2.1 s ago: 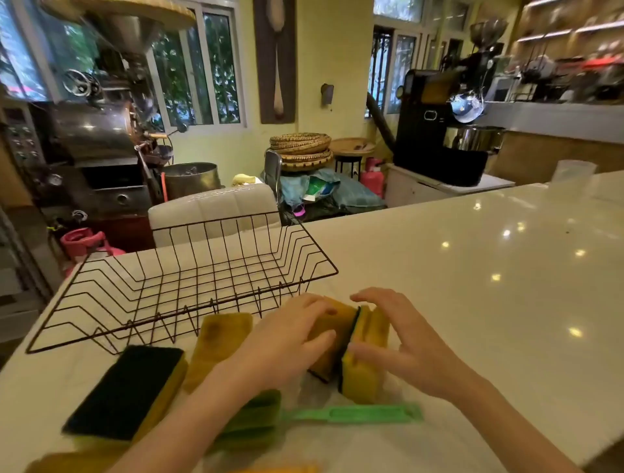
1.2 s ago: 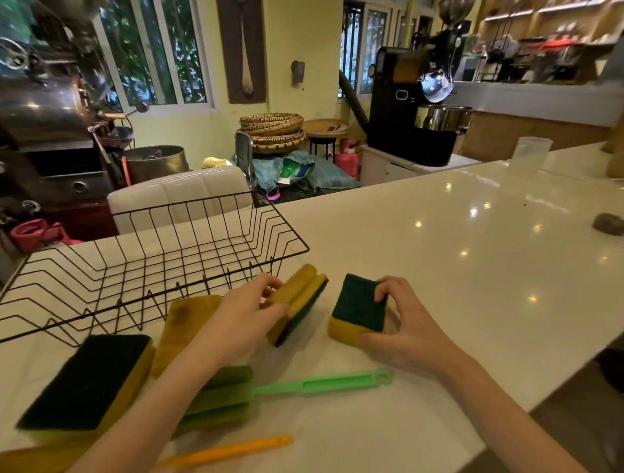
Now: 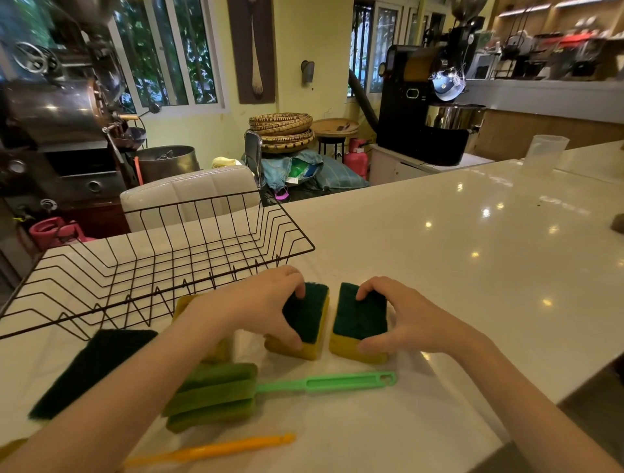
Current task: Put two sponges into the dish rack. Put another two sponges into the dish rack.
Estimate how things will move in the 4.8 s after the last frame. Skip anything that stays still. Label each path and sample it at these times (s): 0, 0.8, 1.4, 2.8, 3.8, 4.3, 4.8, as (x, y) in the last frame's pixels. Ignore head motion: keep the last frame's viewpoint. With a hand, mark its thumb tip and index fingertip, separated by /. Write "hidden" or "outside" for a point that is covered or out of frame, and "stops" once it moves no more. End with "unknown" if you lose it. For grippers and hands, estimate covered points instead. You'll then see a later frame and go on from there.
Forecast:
yellow sponge with green scouring top: (300, 320) (284, 265) (203, 237) (209, 246) (204, 245) stops
yellow sponge with green scouring top: (360, 322) (349, 269) (255, 206) (246, 239) (240, 238) stops
yellow sponge with dark green scouring top: (90, 371) (90, 371) (90, 371) (90, 371) (90, 371) (122, 381) (157, 364)
yellow sponge with green scouring top: (202, 330) (202, 330) (202, 330) (202, 330) (202, 330) (195, 337) (244, 315)
left hand: (305, 341)/(309, 296) (301, 275)/(306, 239) (214, 243)/(213, 217) (218, 252)/(217, 230) (163, 358)/(173, 307) (148, 416)/(160, 318) (179, 390)/(190, 309)
right hand: (357, 345)/(354, 299) (349, 287)/(332, 252) (253, 215)/(242, 186) (246, 246)/(229, 225) (175, 333)/(163, 308) (134, 360)/(174, 305) (215, 300)/(225, 276)

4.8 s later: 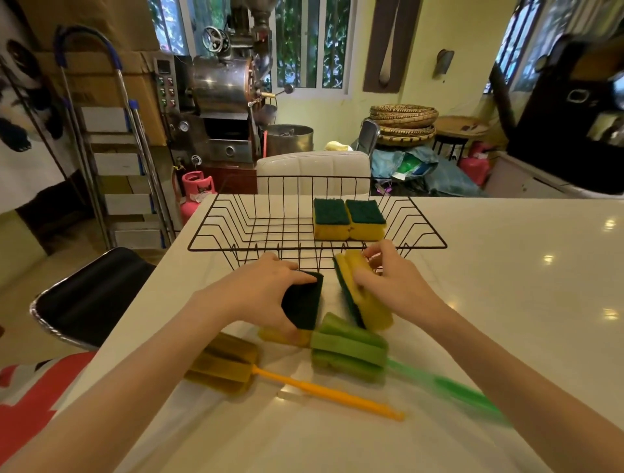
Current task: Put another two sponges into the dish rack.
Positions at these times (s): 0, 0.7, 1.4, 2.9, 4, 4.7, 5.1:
yellow sponge with dark green scouring top: (297, 307) (302, 306) (300, 304) (258, 225) (259, 224) (260, 215) (260, 215)
yellow sponge with green scouring top: (362, 291) (375, 300) (387, 302) (288, 202) (295, 216) stops
left hand: (308, 335)/(322, 271) (305, 333)/(329, 270) (299, 326)/(321, 281) (265, 231)/(269, 203) (264, 230)/(272, 204) (284, 237)/(299, 206) (287, 237)/(298, 207)
right hand: (348, 269)/(357, 251) (385, 289)/(376, 272) (394, 321)/(371, 284) (288, 212)/(278, 182) (294, 224)/(282, 197) (325, 239)/(313, 202) (323, 237)/(313, 200)

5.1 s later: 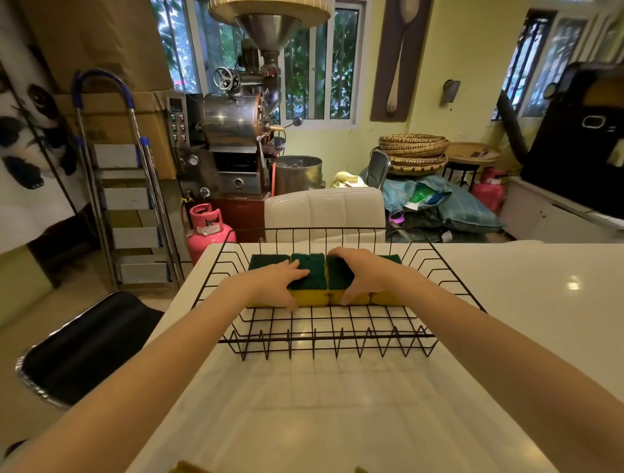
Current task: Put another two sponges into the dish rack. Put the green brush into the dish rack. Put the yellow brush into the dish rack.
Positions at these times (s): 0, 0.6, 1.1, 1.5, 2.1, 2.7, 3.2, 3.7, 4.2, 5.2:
green sponge brush: outside outside outside outside (432, 390) (326, 298) (312, 311) (314, 311) stops
yellow sponge brush with orange handle: (187, 468) (187, 468) (187, 468) (187, 468) (187, 468) (187, 468) (187, 468) (187, 468) (187, 468) outside
left hand: (298, 305)/(310, 266) (406, 353)/(414, 307) outside outside (403, 416)/(414, 346) (293, 313)/(306, 272) (283, 324)/(290, 287) (283, 321)/(287, 286) (278, 308)/(283, 277) outside
right hand: (340, 303)/(327, 256) (380, 311)/(374, 256) outside outside (481, 412)/(458, 389) (358, 305)/(354, 298) (339, 309)/(335, 309) (341, 310)/(334, 311) (313, 317)/(298, 289) outside

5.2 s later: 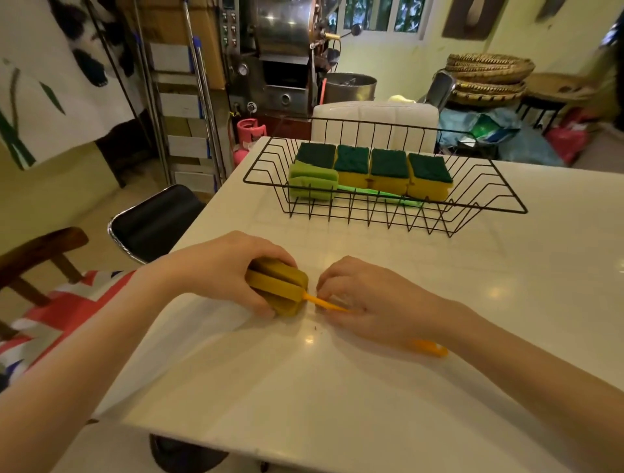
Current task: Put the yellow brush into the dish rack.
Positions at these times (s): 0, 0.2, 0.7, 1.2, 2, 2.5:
yellow sponge brush with orange handle: (322, 303) (336, 272) (405, 156) (439, 112) (391, 188) (384, 210)
left hand: (283, 312)/(307, 268) (300, 277)/(324, 235) (387, 122)/(388, 45) (412, 123)/(426, 119) (351, 173)/(363, 171) (352, 192)/(356, 200)
right hand: (318, 311)/(309, 301) (337, 273)/(329, 267) (407, 152)/(392, 146) (437, 94)/(433, 83) (439, 176)/(426, 153) (430, 201)/(426, 197)

